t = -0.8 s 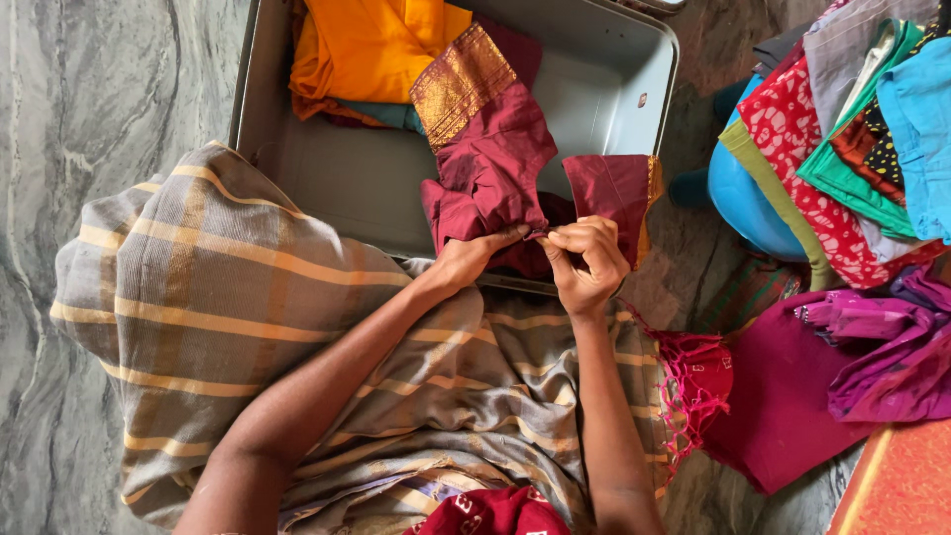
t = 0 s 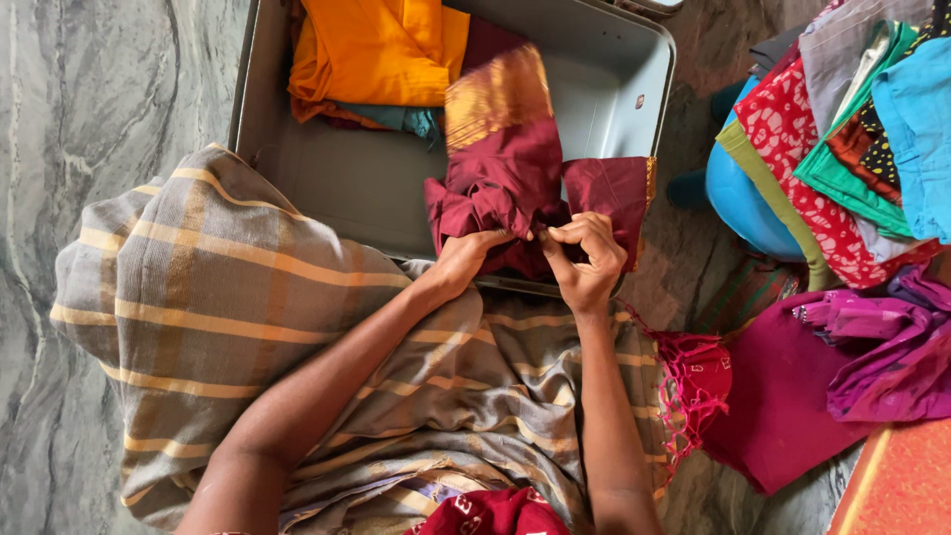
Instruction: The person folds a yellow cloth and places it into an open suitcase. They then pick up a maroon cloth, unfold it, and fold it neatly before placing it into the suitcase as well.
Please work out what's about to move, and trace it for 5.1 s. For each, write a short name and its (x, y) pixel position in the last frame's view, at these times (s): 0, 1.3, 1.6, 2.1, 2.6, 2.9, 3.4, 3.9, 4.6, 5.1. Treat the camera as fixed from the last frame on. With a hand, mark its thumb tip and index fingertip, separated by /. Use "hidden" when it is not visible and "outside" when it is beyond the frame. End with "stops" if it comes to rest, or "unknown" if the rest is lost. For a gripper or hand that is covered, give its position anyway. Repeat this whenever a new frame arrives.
maroon blouse with gold trim: (517, 186) (525, 203) (515, 186) (531, 226) (562, 227) (551, 225) (552, 193) (585, 145) (527, 141) (550, 194)
left hand: (494, 245)/(516, 232) (463, 158)/(498, 154) (485, 177)/(514, 166) (451, 175)/(450, 147) (402, 123)/(429, 114) (479, 146)/(476, 134) (416, 75)/(419, 76) (325, 31)/outside (255, 18)/outside (351, 68)/(340, 32)
right hand: (542, 231)/(557, 235) (543, 237)/(557, 250) (498, 235)/(536, 222) (628, 211)/(632, 202) (694, 243)/(668, 226) (664, 236)/(652, 218) (713, 228)/(706, 218) (878, 189)/(903, 175) (781, 166)/(808, 156) (745, 187)/(751, 174)

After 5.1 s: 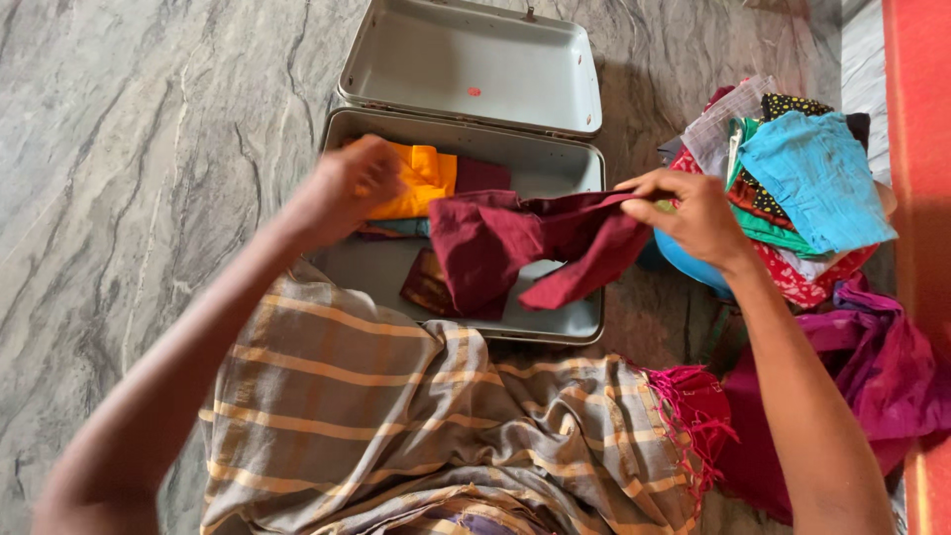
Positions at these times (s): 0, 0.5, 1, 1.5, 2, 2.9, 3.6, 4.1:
maroon blouse with gold trim: (520, 241) (516, 273) (530, 224) (494, 189) (481, 208) (521, 245) (494, 263) (497, 257)
left hand: (397, 186)/(391, 172) (463, 238)/(482, 217) (414, 176)/(402, 169) (376, 160)/(379, 151) (367, 153)/(376, 133) (549, 186)/(535, 168) (439, 182)/(452, 181) (517, 202)/(534, 191)
right hand: (630, 208)/(633, 202) (609, 264)/(622, 256) (672, 217)/(690, 213) (664, 185)/(675, 183) (664, 192)/(654, 180) (554, 193)/(551, 156) (640, 209)/(624, 214) (556, 178)/(552, 140)

